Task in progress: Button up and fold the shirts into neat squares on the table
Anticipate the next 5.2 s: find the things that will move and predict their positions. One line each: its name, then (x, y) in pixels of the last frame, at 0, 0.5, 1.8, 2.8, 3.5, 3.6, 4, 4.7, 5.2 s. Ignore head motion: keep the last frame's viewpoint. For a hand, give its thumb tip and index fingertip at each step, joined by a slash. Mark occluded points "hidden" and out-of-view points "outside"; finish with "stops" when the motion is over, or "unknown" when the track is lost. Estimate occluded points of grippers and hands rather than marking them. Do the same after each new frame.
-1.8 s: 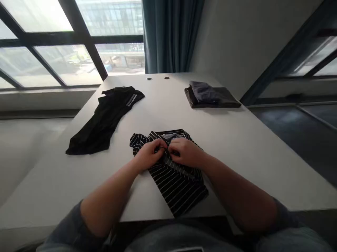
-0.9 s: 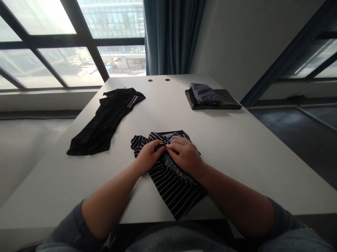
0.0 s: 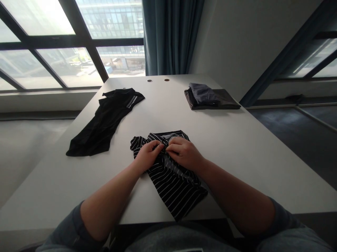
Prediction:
black and white striped shirt: (172, 173) (172, 173) (172, 173) (170, 164) (167, 157) (167, 157) (165, 159) (166, 164) (165, 164)
left hand: (164, 144)/(163, 150) (165, 146)/(164, 146) (165, 148)/(163, 146) (151, 139)/(151, 139) (158, 151)/(153, 148) (151, 149)/(150, 149) (133, 134)/(140, 133) (164, 156)/(166, 157) (168, 154)/(166, 153)
right hand: (167, 149)/(166, 154) (168, 147)/(166, 150) (169, 151)/(169, 152) (180, 137)/(178, 137) (169, 149)/(169, 147) (171, 151)/(169, 145) (174, 162)/(172, 165) (182, 157)/(189, 156) (176, 156)/(170, 153)

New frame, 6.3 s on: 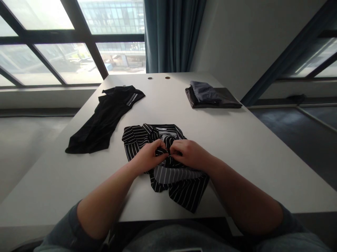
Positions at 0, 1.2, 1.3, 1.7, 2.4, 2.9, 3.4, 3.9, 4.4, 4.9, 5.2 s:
black and white striped shirt: (166, 163) (165, 159) (165, 159) (164, 158) (166, 156) (164, 148) (155, 146) (157, 150) (158, 153) (162, 158) (162, 157)
left hand: (166, 155)/(166, 152) (166, 151)/(167, 149) (167, 152)/(167, 149) (167, 148)/(167, 148) (164, 151)/(164, 149) (148, 134)/(150, 134) (144, 131)/(143, 135) (141, 130)/(140, 133) (148, 135)/(150, 136) (163, 146)/(162, 142) (162, 144)/(161, 141)
right hand: (174, 155)/(174, 157) (170, 150)/(168, 154) (170, 150)/(168, 154) (170, 149)/(168, 153) (185, 139)/(178, 138) (179, 135)/(178, 133) (165, 160)/(156, 159) (180, 158)/(182, 169) (167, 156)/(161, 156) (168, 150)/(167, 150) (170, 152)/(167, 152)

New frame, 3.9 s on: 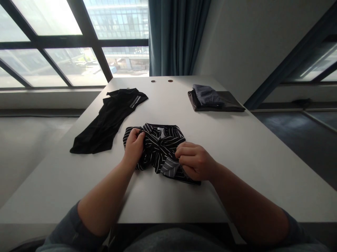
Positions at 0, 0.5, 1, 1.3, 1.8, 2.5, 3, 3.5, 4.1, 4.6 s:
black and white striped shirt: (160, 152) (160, 155) (164, 160) (164, 160) (164, 161) (164, 161) (165, 161) (166, 161) (166, 159) (162, 158)
left hand: (143, 132)/(143, 135) (151, 137)/(153, 138) (165, 148)/(164, 145) (164, 146)/(164, 143) (164, 150)/(165, 148) (168, 153)/(166, 152) (167, 152)/(167, 152) (167, 152)/(166, 151) (165, 151)/(167, 149) (161, 148)/(163, 147)
right hand: (182, 160)/(184, 171) (170, 158)/(164, 158) (170, 152)/(169, 152) (172, 154)/(169, 155) (172, 160)/(171, 161) (173, 151)/(171, 153) (173, 149)/(170, 151) (173, 151)/(168, 154) (172, 152)/(168, 154) (170, 157)/(170, 162)

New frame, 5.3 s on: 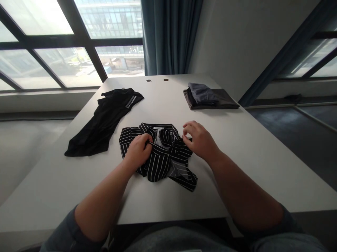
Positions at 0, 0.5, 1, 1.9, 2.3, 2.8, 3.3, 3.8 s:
left hand: (148, 145)/(151, 144) (147, 143)/(151, 142) (163, 154)/(165, 153) (163, 151)/(163, 153) (164, 152)/(165, 154) (163, 150)/(164, 147) (161, 149)/(164, 145) (147, 142)/(147, 141)
right hand: (185, 135)/(184, 139) (169, 152)/(164, 151) (167, 151)/(167, 153) (171, 154)/(168, 153) (170, 150)/(169, 150) (169, 148)/(165, 151) (169, 150)/(166, 155) (181, 144)/(181, 142)

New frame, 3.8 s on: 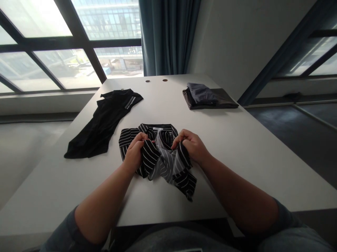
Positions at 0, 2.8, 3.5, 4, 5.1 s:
black and white striped shirt: (161, 158) (103, 123) (100, 125) stops
navy shirt with white trim: (202, 94) (202, 94) (201, 80) (168, 139) (162, 174)
left hand: (147, 142)/(146, 141) (77, 156)/(72, 156) (132, 157)/(131, 155) (150, 134)/(130, 107) (149, 142)/(151, 140)
right hand: (180, 144)/(180, 142) (155, 97)/(157, 93) (207, 72)/(207, 74) (193, 64)/(191, 68) (168, 136)/(167, 137)

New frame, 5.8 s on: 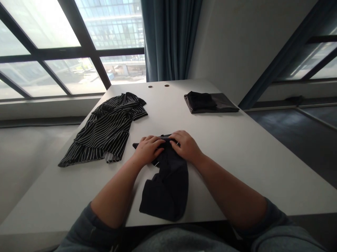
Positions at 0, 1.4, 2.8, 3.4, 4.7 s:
left hand: (162, 148)/(165, 141) (163, 147)/(164, 144) (165, 151)/(163, 153) (162, 147)/(163, 147) (163, 149)/(165, 150)
right hand: (172, 141)/(168, 139) (169, 149)/(167, 149) (166, 154)/(160, 153) (167, 150)/(163, 149) (167, 150)/(166, 147)

